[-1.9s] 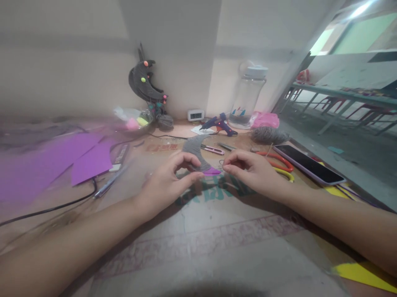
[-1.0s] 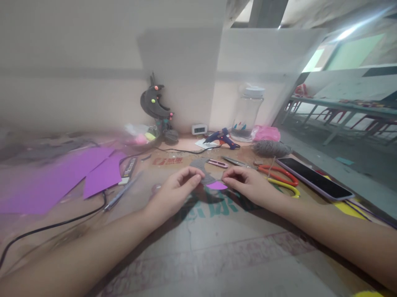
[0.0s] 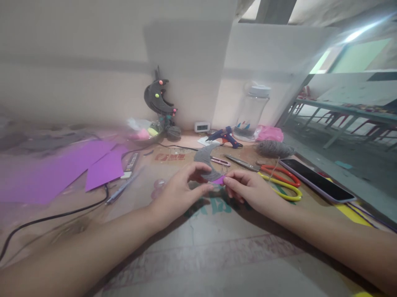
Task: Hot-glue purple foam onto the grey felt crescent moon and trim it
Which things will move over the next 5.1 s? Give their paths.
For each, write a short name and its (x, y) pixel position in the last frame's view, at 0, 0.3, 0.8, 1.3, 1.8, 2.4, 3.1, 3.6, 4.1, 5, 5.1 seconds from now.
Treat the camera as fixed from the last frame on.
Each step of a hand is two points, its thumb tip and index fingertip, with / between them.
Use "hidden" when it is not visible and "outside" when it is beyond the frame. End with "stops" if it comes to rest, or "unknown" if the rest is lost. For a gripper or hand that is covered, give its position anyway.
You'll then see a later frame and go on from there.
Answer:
grey crescent moon with purple tip: (203, 162) (202, 163) (200, 167) (198, 167) (198, 168) (200, 171) (205, 179) (209, 180) (208, 180) (205, 176) (206, 176)
left hand: (214, 185)/(209, 172) (209, 181)/(209, 175) (207, 170)/(204, 162) (204, 168)/(201, 165) (205, 169)/(201, 166) (206, 171)/(204, 167) (210, 178)/(208, 165) (215, 194)/(216, 169) (212, 188)/(214, 171) (209, 184)/(210, 167) (208, 183)/(210, 167)
right hand: (221, 180)/(229, 191) (220, 181)/(225, 191) (221, 184)/(225, 195) (226, 175)/(228, 182) (233, 175)/(223, 175) (224, 185)/(221, 185) (216, 189)/(215, 192) (217, 186)/(220, 192) (216, 188)/(218, 191) (230, 166)/(225, 160) (226, 170)/(221, 163)

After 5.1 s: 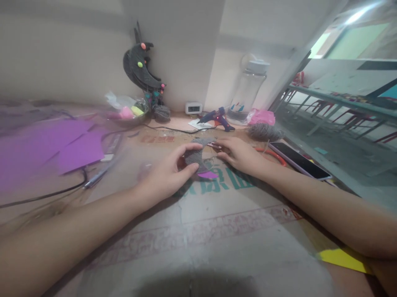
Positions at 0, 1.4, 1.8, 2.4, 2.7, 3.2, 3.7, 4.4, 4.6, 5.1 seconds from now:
pink craft knife: (214, 145) (230, 151) (225, 157) (218, 163) (218, 163) (222, 160) (220, 162) stops
right hand: (217, 153)/(212, 146) (228, 155)/(218, 147) (226, 159)/(212, 151) (218, 165)/(211, 161) (217, 166)/(211, 162) (219, 164)/(212, 157) (218, 167)/(210, 162) stops

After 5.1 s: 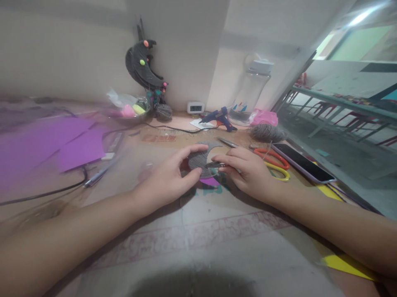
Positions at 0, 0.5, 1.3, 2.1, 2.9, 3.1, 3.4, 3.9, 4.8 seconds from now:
grey crescent moon with purple tip: (198, 161) (195, 158) (197, 153) (197, 154) (204, 154) (207, 149) (205, 157) (186, 146) (193, 154)
pink craft knife: (221, 164) (225, 153) (216, 151) stops
left hand: (200, 170)/(205, 149) (197, 166)/(201, 146) (199, 162)/(200, 138) (201, 164)/(202, 142) (203, 165)/(204, 151) (202, 166)/(204, 146) (208, 168)/(205, 149) (194, 151)/(193, 157) (202, 162)/(198, 171)
right hand: (221, 167)/(213, 162) (226, 158)/(218, 150) (212, 170)/(206, 164) (211, 171)/(210, 174) (211, 166)/(216, 173) (212, 171)/(215, 173) (210, 177)/(214, 181) (215, 166)/(211, 160) (207, 169)/(214, 180)

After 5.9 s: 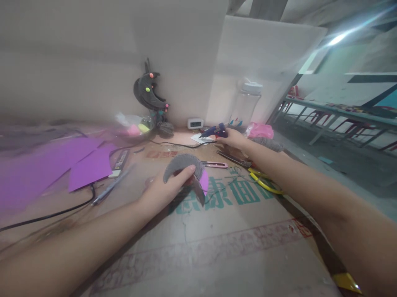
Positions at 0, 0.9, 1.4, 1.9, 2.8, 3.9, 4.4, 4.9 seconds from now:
blue hot glue gun: (217, 131) (244, 160) (239, 183) (236, 185) (237, 183) (240, 178) (251, 146) (221, 132)
right hand: (217, 141)/(220, 134) (231, 169)/(235, 174) (226, 191)/(235, 190) (224, 193)/(233, 192) (224, 190)/(233, 189) (226, 184)/(232, 179) (239, 151)/(237, 161) (218, 137)/(221, 137)

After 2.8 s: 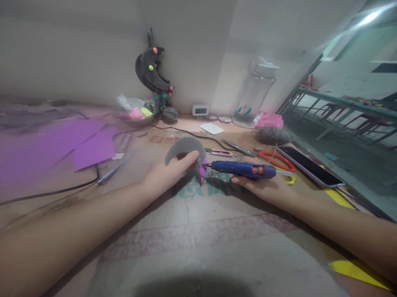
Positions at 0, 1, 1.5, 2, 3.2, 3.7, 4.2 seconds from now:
grey crescent moon with purple tip: (190, 146) (191, 146) (192, 147) hidden (194, 151) (195, 151) (198, 155)
blue hot glue gun: (245, 170) (249, 164) (264, 131) (228, 119) (231, 120) stops
right hand: (229, 177)/(239, 176) (232, 171)/(238, 167) (248, 138)/(244, 149) (224, 125)/(227, 125) (215, 171)/(213, 173) (217, 166)/(217, 170) (217, 166)/(216, 169)

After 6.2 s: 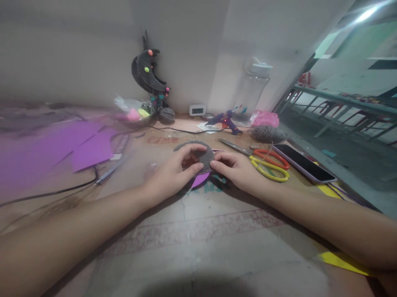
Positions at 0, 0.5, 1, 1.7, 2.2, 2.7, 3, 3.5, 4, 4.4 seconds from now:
grey crescent moon with purple tip: (202, 151) (199, 149) (200, 148) (201, 150) (203, 152) (202, 145) (199, 149) (196, 147) (197, 149) (194, 146)
left hand: (202, 165)/(206, 151) (199, 161)/(198, 151) (200, 161)/(198, 152) (201, 164)/(199, 154) (202, 164)/(199, 154) (198, 151)/(190, 137) (205, 160)/(198, 170) (203, 157)/(197, 169) (204, 160)/(196, 170) (200, 154)/(193, 167)
right hand: (210, 164)/(215, 171) (212, 158)/(205, 153) (206, 170)/(202, 163) (209, 165)/(212, 172) (209, 166)/(209, 170) (212, 161)/(212, 164) (210, 165)/(211, 168) (206, 172)/(205, 170) (208, 170)/(210, 172) (223, 149)/(219, 143)

